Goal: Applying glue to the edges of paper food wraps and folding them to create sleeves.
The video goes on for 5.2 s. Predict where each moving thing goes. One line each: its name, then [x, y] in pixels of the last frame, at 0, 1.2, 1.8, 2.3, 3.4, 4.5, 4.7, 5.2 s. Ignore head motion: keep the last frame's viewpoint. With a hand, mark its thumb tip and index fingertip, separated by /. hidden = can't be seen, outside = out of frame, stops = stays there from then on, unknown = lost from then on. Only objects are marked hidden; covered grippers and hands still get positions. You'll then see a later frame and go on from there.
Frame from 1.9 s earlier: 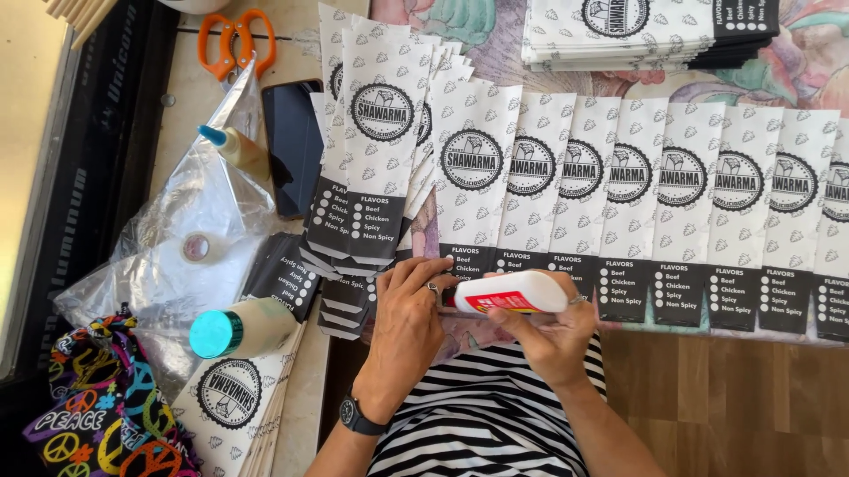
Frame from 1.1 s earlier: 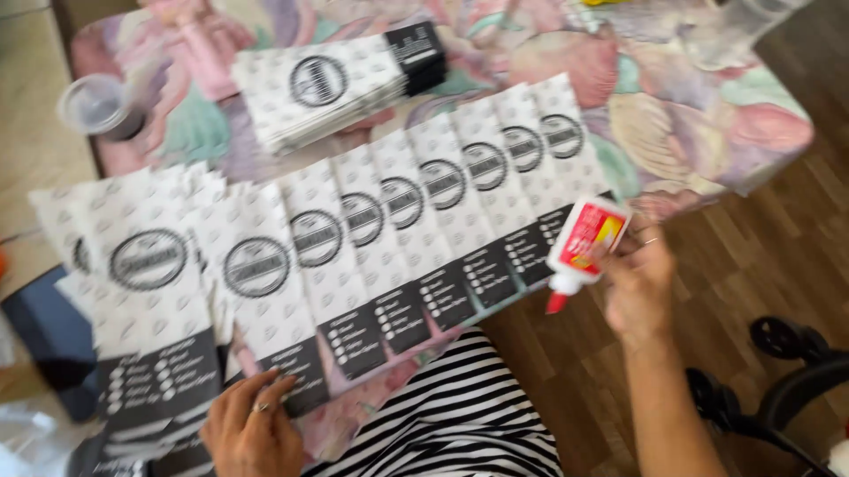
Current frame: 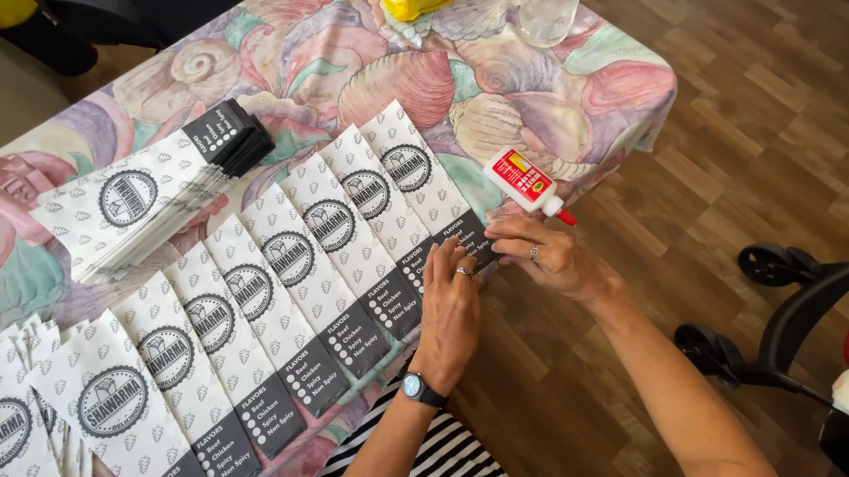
left hand: [477, 276]/[473, 267] [469, 272]/[461, 262] [472, 267]/[457, 257] [468, 268]/[458, 259] [448, 309]/[439, 291] [440, 299]/[441, 304] [443, 295]/[442, 305] [441, 302]/[431, 296]
right hand: [496, 257]/[488, 250] [469, 251]/[495, 237] [479, 245]/[499, 237] [477, 246]/[499, 232] [457, 289]/[448, 282] [460, 281]/[457, 280] [453, 279]/[463, 281] [441, 274]/[454, 263]

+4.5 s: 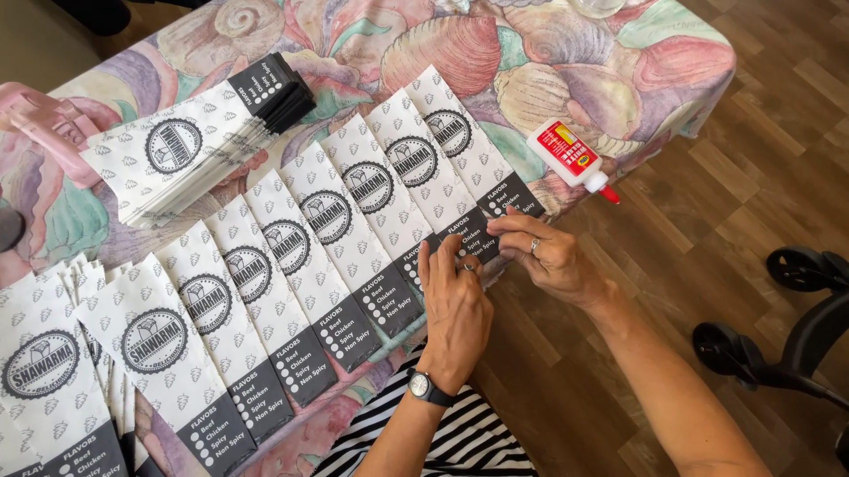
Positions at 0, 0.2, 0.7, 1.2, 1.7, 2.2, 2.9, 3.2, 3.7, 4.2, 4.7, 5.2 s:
black-and-white shawarma paper wrap: [428, 184] [428, 183] [425, 183] [428, 183] [430, 184] [433, 181] [433, 181] [434, 182] [439, 172] stops
left hand: [474, 267]/[473, 273] [475, 264]/[473, 275] [472, 272]/[463, 265] [473, 270]/[463, 261] [474, 267]/[464, 259] [480, 264]/[469, 258] [486, 263]/[470, 251] [489, 263]/[470, 248] [426, 306]/[434, 284] [430, 304]/[435, 302] [441, 293]/[441, 304] [446, 293]/[432, 289]
right hand: [497, 249]/[493, 248] [490, 247]/[500, 249] [478, 241]/[492, 231] [481, 235]/[491, 231] [484, 236]/[494, 226] [493, 225]/[495, 221] [495, 227]/[497, 224] [480, 240]/[484, 234] [497, 234]/[479, 224] [470, 284]/[463, 283] [456, 278]/[460, 282] [433, 277]/[451, 262]

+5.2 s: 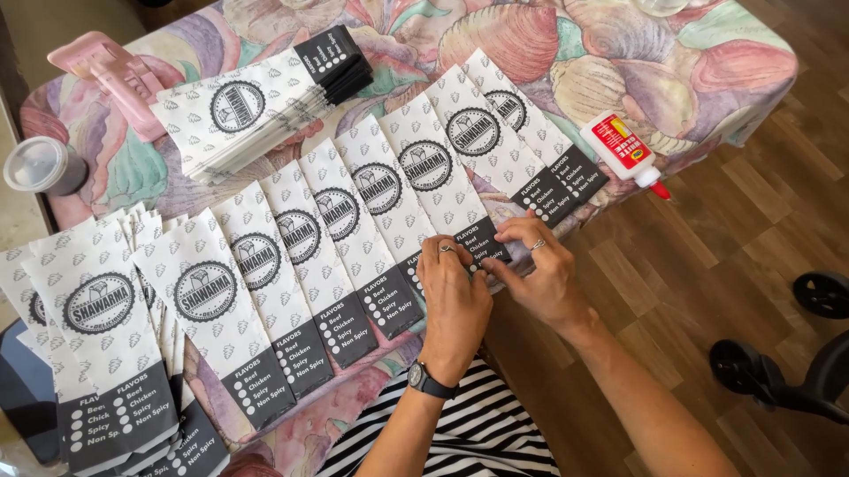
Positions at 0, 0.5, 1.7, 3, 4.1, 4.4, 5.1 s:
black-and-white shawarma paper wrap: [442, 189] [440, 188] [441, 189] [442, 194] [454, 176] stops
left hand: [484, 277]/[471, 271] [488, 275]/[471, 269] [481, 274]/[472, 265] [429, 315]/[448, 288] [434, 305]/[438, 306] [433, 303]/[430, 300] [449, 294]/[434, 294]
right hand: [479, 256]/[499, 242] [489, 246]/[497, 244] [486, 251]/[499, 237] [496, 266]/[478, 245] [466, 287]/[459, 282] [458, 282]/[469, 283] [448, 276]/[456, 272]

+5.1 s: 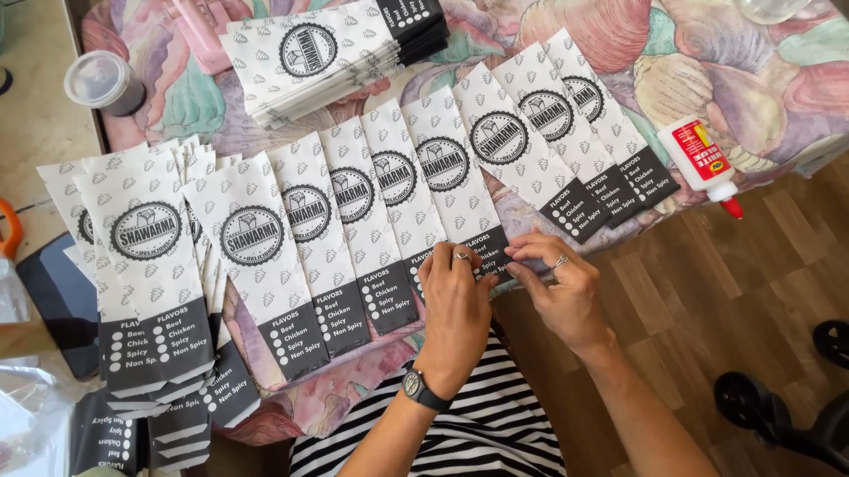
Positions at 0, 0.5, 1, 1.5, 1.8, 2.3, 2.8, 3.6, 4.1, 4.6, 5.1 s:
left hand: [494, 279]/[481, 277] [483, 287]/[482, 279] [483, 288]/[487, 279] [421, 319]/[439, 313] [428, 319]/[430, 306] [411, 324]/[434, 317] [433, 305]/[429, 317] [435, 304]/[428, 292] [415, 315]/[427, 288] [410, 319]/[424, 291] [411, 331]/[428, 315]
right hand: [504, 260]/[513, 258] [504, 256]/[511, 255] [512, 258]/[512, 253] [499, 274]/[491, 254] [466, 305]/[456, 294] [472, 302]/[462, 297] [463, 292]/[471, 298] [463, 286]/[453, 274] [456, 289]/[452, 274] [443, 296]/[448, 275] [449, 309]/[439, 292]

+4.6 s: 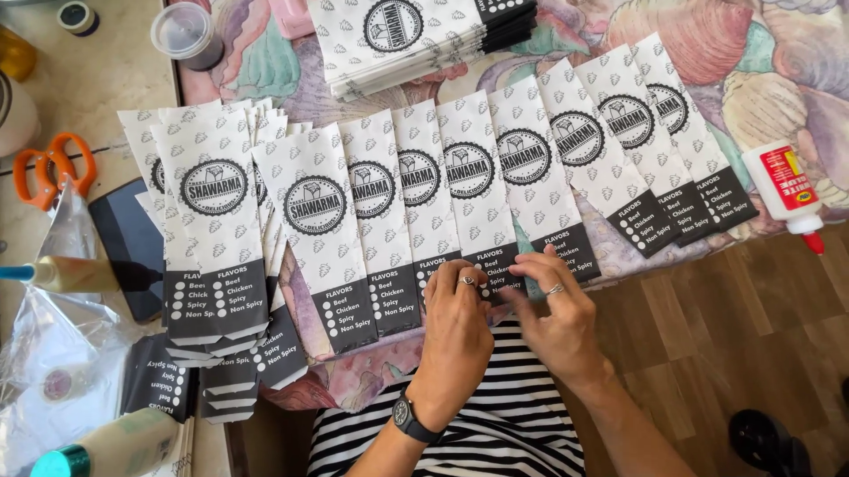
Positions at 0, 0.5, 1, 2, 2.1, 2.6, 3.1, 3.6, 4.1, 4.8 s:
left hand: [464, 308]/[484, 282] [468, 320]/[490, 306] [438, 325]/[439, 315] [435, 325]/[440, 315] [439, 319]/[438, 318] [438, 313]/[429, 311] [457, 303]/[431, 296] [430, 314]/[427, 302] [440, 311]/[429, 298] [406, 323]/[422, 302]
right hand: [503, 289]/[512, 269] [509, 303]/[501, 285] [470, 320]/[464, 303] [479, 314]/[470, 303] [479, 312]/[471, 303] [471, 300]/[473, 296] [467, 298]/[469, 288] [448, 309]/[467, 286] [468, 299]/[465, 287] [464, 303]/[460, 292]

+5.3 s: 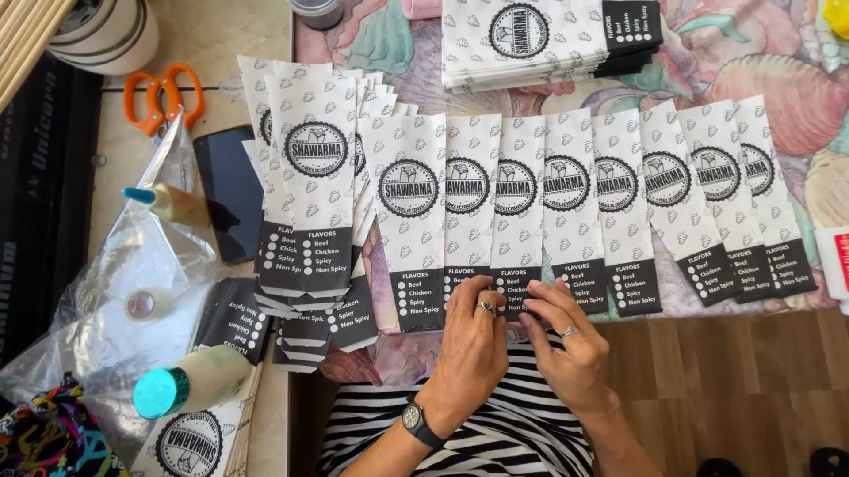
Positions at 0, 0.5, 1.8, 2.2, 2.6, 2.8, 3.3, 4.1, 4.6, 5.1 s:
black-and-white shawarma paper wrap: [516, 220] [546, 205] stops
left hand: [491, 312]/[502, 306] [443, 332]/[448, 316] [470, 334]/[467, 328] [470, 319]/[472, 325] [465, 316]/[465, 316] [453, 320]/[464, 315] [469, 314]/[469, 303] [460, 318]/[465, 308] [477, 314]/[470, 302] [431, 345]/[425, 327]
right hand: [523, 316]/[526, 302] [543, 310]/[531, 297] [514, 330]/[506, 319] [510, 314]/[505, 315] [490, 312]/[503, 293] [506, 308]/[503, 293] [506, 303]/[504, 290] [481, 313]/[502, 291] [506, 309]/[499, 292] [476, 332]/[478, 305]

